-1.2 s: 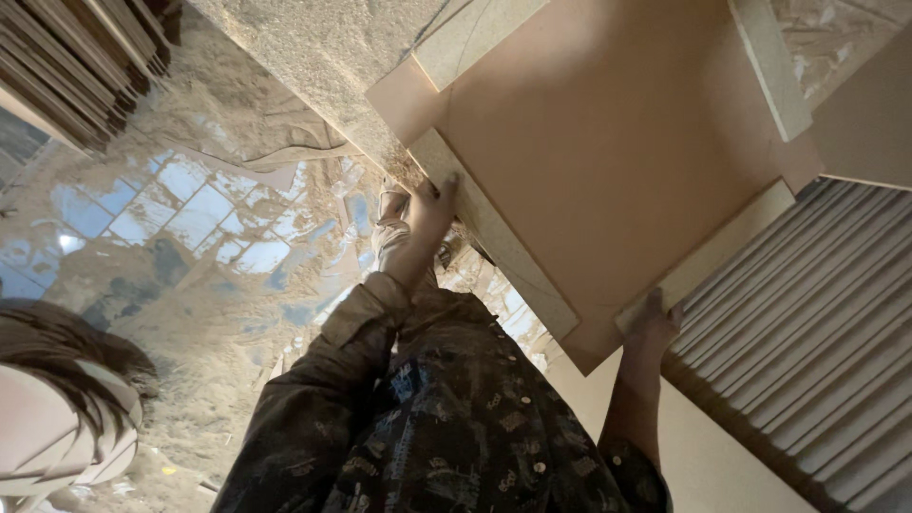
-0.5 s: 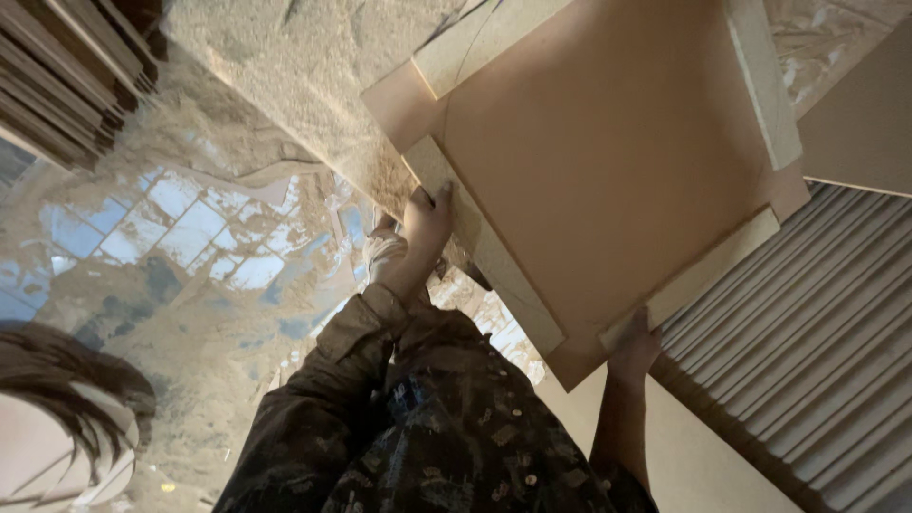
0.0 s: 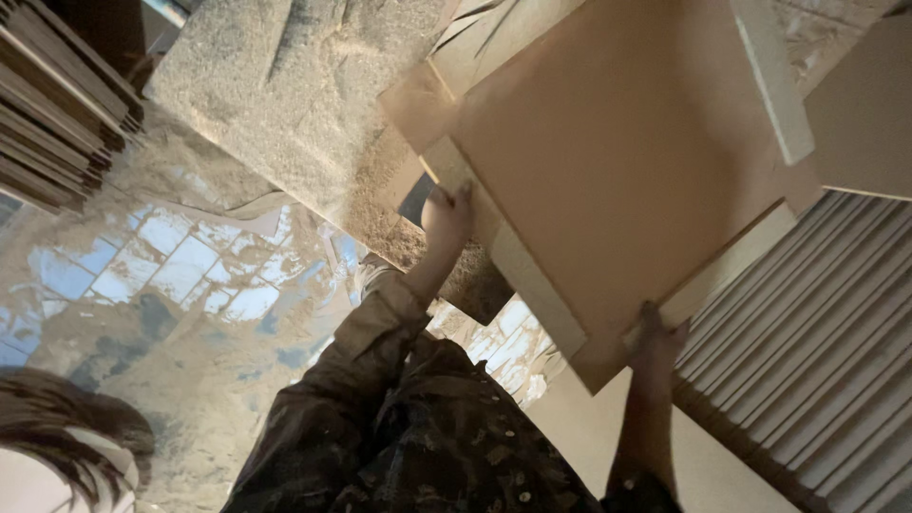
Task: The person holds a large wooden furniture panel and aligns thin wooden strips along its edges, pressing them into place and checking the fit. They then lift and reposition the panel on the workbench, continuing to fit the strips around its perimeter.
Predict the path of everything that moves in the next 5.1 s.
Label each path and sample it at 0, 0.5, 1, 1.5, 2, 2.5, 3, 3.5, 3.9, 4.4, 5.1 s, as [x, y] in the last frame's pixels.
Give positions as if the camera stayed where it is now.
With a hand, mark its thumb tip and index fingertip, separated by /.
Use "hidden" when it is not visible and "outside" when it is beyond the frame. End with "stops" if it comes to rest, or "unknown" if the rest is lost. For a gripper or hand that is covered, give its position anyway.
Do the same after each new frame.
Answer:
large brown wooden panel with edge strips: [606, 148] [662, 127] [595, 209] [582, 204] [577, 208] [572, 198] [582, 185] [623, 157] [595, 184] [589, 200] [596, 188]
left hand: [470, 182]/[457, 198] [520, 107]/[493, 123] [434, 220]/[433, 227] [432, 196]/[427, 201] [424, 191]/[420, 204] [434, 156]/[418, 173] [442, 139]/[431, 151] [497, 102]/[475, 109] [456, 159]/[441, 169] [451, 152]/[433, 171] [452, 167]/[445, 169]
right hand: [648, 303]/[666, 286] [674, 264]/[689, 256] [624, 343]/[651, 325] [612, 343]/[632, 334] [600, 349]/[622, 342] [583, 341]/[599, 331] [579, 318]/[592, 312] [588, 282]/[593, 292] [575, 318]/[579, 315] [593, 322]/[600, 311] [591, 325]/[591, 315]

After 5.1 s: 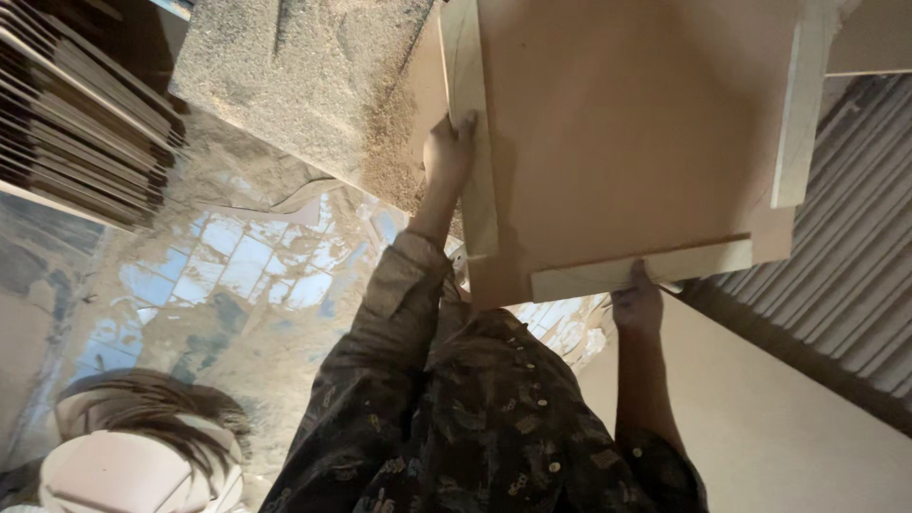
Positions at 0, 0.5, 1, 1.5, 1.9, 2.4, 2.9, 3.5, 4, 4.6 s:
large brown wooden panel with edge strips: [630, 111] [654, 73] [637, 108] [636, 119] [635, 108] [642, 109] [631, 114] [618, 120] [609, 114] [620, 117]
left hand: [471, 116]/[465, 121] [502, 45]/[487, 67] [472, 91]/[463, 111] [454, 170]/[441, 174] [449, 132]/[442, 149] [448, 129]/[440, 133] [429, 78]/[424, 104] [416, 80]/[410, 98] [415, 29]/[412, 30] [460, 202]/[461, 218]
right hand: [643, 263]/[642, 253] [656, 238]/[649, 230] [634, 275]/[631, 266] [619, 283]/[615, 270] [612, 267]/[601, 259] [609, 270]/[601, 263] [604, 281]/[582, 292] [635, 306]/[622, 292] [601, 295]/[590, 280] [569, 294]/[557, 285]

